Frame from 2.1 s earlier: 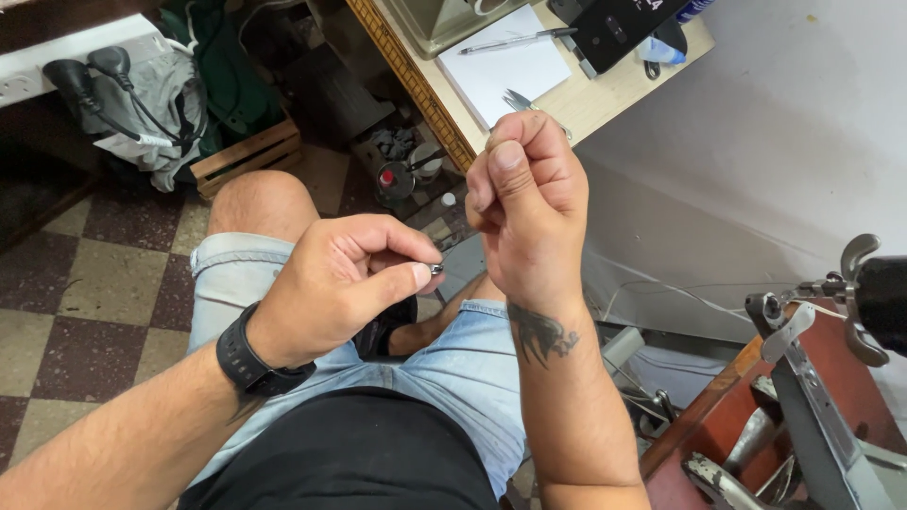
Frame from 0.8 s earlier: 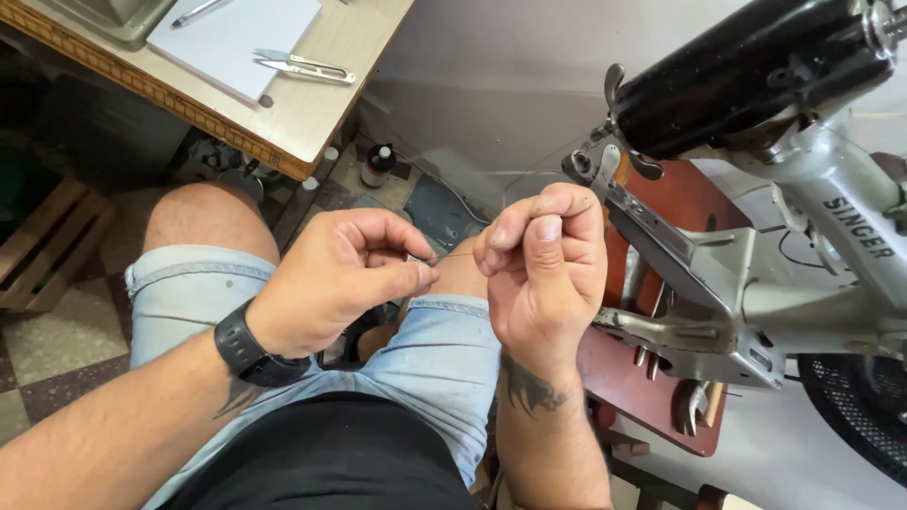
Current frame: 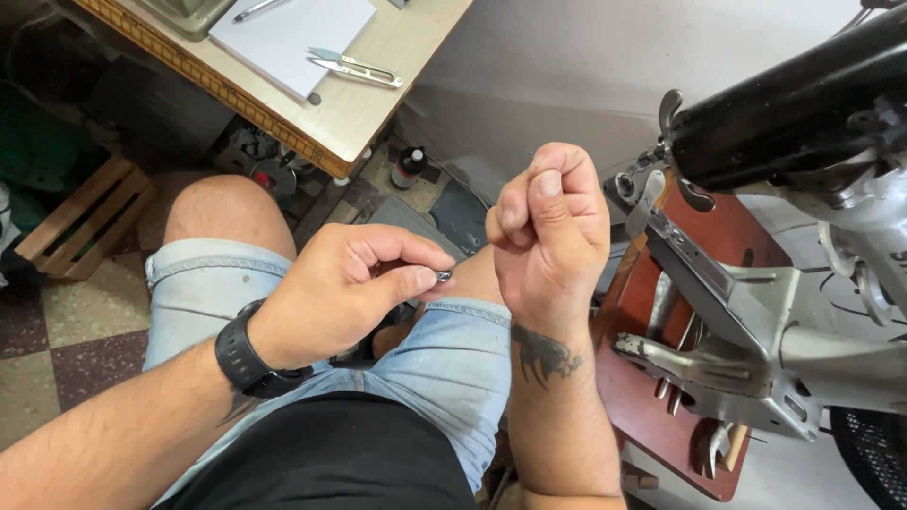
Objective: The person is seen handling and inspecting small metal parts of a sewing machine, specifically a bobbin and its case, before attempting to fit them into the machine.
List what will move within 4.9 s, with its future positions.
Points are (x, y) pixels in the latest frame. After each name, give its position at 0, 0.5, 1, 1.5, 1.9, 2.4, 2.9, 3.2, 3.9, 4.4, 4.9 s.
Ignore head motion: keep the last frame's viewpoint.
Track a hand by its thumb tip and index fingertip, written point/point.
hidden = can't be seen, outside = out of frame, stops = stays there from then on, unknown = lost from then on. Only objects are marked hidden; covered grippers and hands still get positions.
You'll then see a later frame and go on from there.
small metal bobbin case with bobbin: (442, 276) (437, 286) (455, 276) (469, 275) (465, 273) (460, 271) (455, 274) (449, 271) (447, 284) (458, 277) (490, 285)
thin dark bobbin thread: hidden hidden hidden hidden hidden hidden hidden hidden (464, 275) (486, 283) (508, 292)
left hand: (430, 276)/(452, 264) (424, 286)/(439, 283) (441, 273)/(461, 270) (459, 267)/(466, 270) (462, 273)/(470, 274) (457, 275)/(469, 274) (441, 275)/(461, 266) (436, 273)/(453, 267) (433, 280)/(452, 277) (445, 276)/(461, 269) (487, 298)/(496, 277)
right hand: (545, 174)/(538, 173) (527, 183)/(523, 189) (521, 257)/(547, 229) (480, 285)/(517, 226) (476, 274)/(497, 217) (468, 271)/(490, 218) (466, 269)/(466, 218) (467, 269)/(476, 221) (479, 282)/(473, 259) (513, 278)/(501, 256) (519, 291)/(513, 294)

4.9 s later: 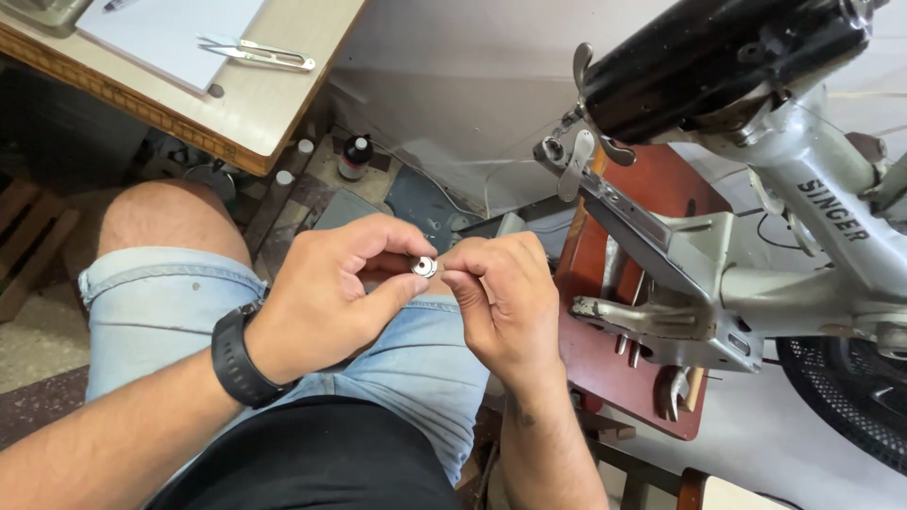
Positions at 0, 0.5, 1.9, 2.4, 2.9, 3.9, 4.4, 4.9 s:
small metal bobbin case with bobbin: (424, 266) (439, 262) (524, 215) (568, 163) (554, 143) stops
thin dark bobbin thread: (441, 271) (466, 269) hidden hidden hidden hidden hidden hidden
left hand: (422, 280)/(429, 257) (428, 275)/(439, 242) (504, 224)/(521, 224) (552, 171)/(558, 157) (546, 163)/(534, 119) (501, 104)/(524, 54) (598, 74)/(591, 63) (592, 84)/(557, 115)
right hand: (450, 268)/(447, 272) (493, 268)/(489, 277) (577, 256)/(579, 237) (566, 180)/(571, 158) (567, 143)/(568, 138) (656, 94)/(614, 84) (603, 54)/(600, 25) (627, 56)/(617, 45)

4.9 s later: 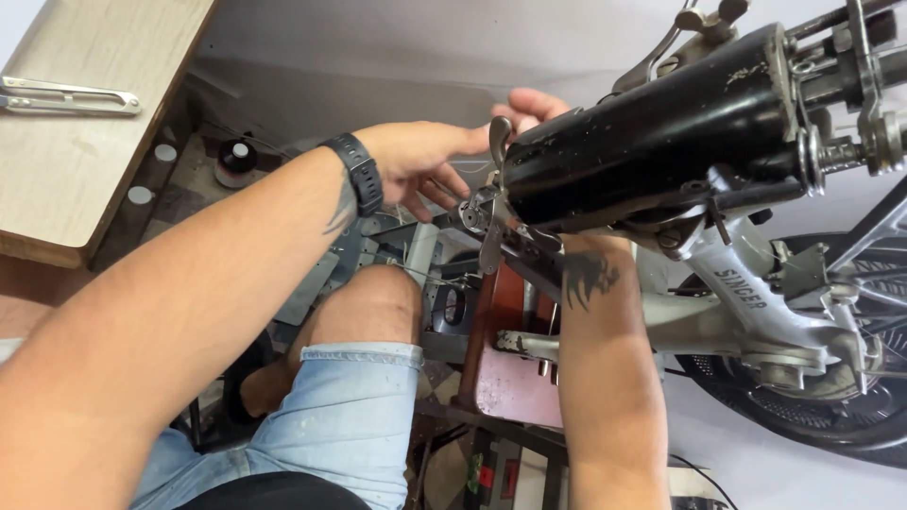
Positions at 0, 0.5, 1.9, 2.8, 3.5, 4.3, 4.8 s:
long thin needle thread: hidden (460, 159) (438, 76) (482, 164) (476, 175) stops
left hand: (500, 127)/(463, 143) (475, 163)/(453, 193) (428, 69)/outside (470, 172)/(477, 172) (463, 191)/(472, 187) (465, 188)/(477, 183) (468, 191)/(480, 186)
right hand: (535, 99)/(522, 78) (523, 221)/(532, 201) (447, 113)/(455, 55) (492, 220)/(496, 211) (504, 212)/(511, 203) (502, 208)/(509, 223) (501, 211)/(510, 223)

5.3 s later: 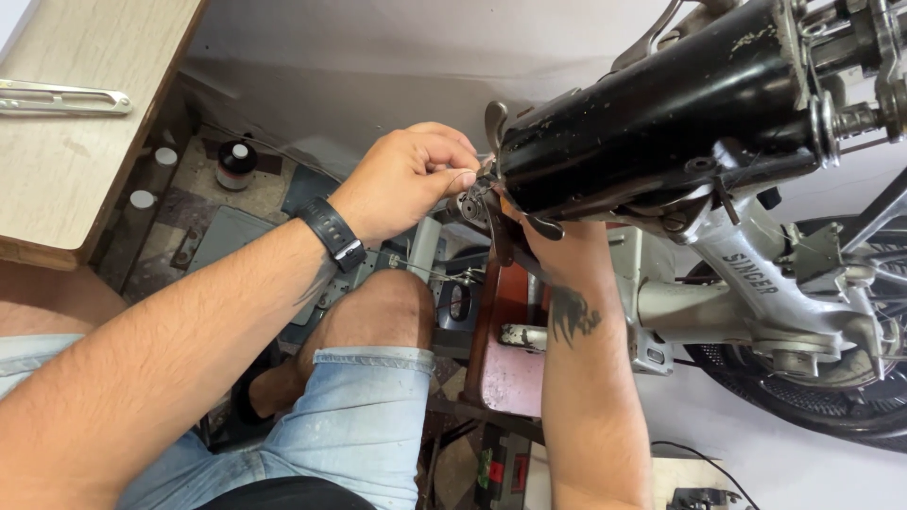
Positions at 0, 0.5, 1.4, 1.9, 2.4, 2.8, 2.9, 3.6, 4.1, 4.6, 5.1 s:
swivelling metal needle plate: (499, 232) (499, 232) (499, 221) (499, 218) (511, 226) (521, 232) (507, 270) stops
left hand: (472, 178)/(483, 171) (508, 92)/(511, 114) (449, 111)/(470, 93) (448, 197)/(462, 177) (456, 206)/(465, 185) (439, 214)/(455, 178) (421, 209)/(439, 167) (347, 340)/(348, 270) (32, 446)/outside (220, 301)/(194, 251) (372, 378)/(384, 349)
right hand: (495, 164)/(502, 168) (509, 98)/(511, 98) (510, 242)/(536, 241) (503, 235)/(529, 242) (485, 242)/(528, 222) (493, 238)/(536, 224) (497, 264)/(526, 248) (466, 275)/(448, 263) (456, 279)/(439, 275) (465, 294)/(456, 283) (436, 325)/(425, 310)

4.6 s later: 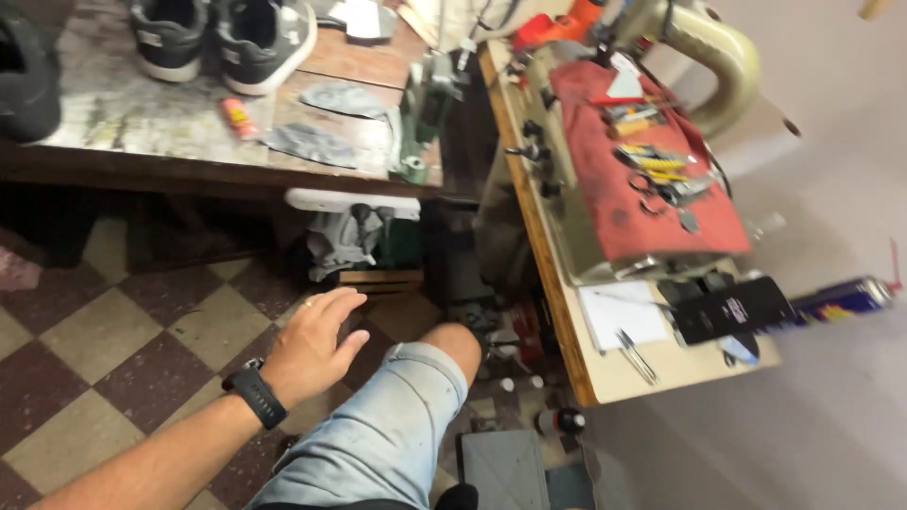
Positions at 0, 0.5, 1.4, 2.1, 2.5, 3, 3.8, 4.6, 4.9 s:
long thin needle thread: hidden hidden hidden (700, 308) (702, 302) (704, 295) (712, 292) (707, 290) (702, 286)
left hand: (361, 335)/(363, 296) (455, 407)/(464, 395) (510, 338)/(498, 343) (541, 304)/(533, 292) (524, 345)/(521, 345) (528, 315)/(525, 305) (501, 330)/(498, 330) (478, 369)/(475, 382) (479, 367)/(477, 382)
right hand: (523, 400)/(517, 391) (503, 396)/(495, 389) (638, 324)/(680, 318) (702, 315)/(703, 322) (723, 315)/(729, 312) (711, 312)/(711, 305) (718, 312)/(714, 309) (718, 319)/(703, 316) (709, 313)/(694, 310)

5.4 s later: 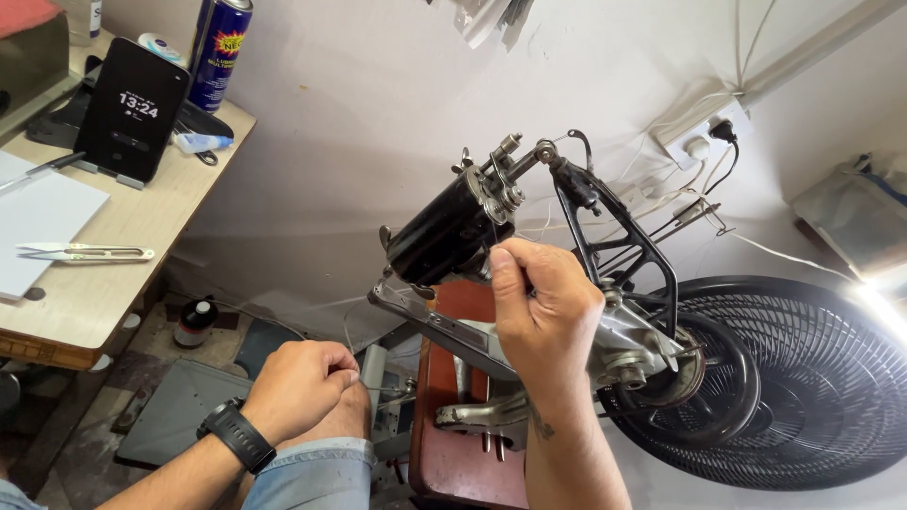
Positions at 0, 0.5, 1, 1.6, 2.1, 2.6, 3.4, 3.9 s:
long thin needle thread: (493, 231) (493, 231) (492, 233) (514, 218) hidden hidden hidden hidden
left hand: (348, 373)/(352, 385) (351, 373)/(356, 385) (351, 373)/(356, 385) (354, 373)/(357, 388) (366, 388)/(364, 399) (354, 411)/(362, 407) (329, 427)/(331, 438) (226, 487)/(229, 501)
right hand: (504, 253)/(495, 253) (501, 252)/(490, 255) (500, 256)/(490, 256) (527, 223)/(523, 257) (470, 324)/(475, 322) (406, 341)/(400, 352) (474, 403)/(474, 418) (300, 406)/(294, 412)

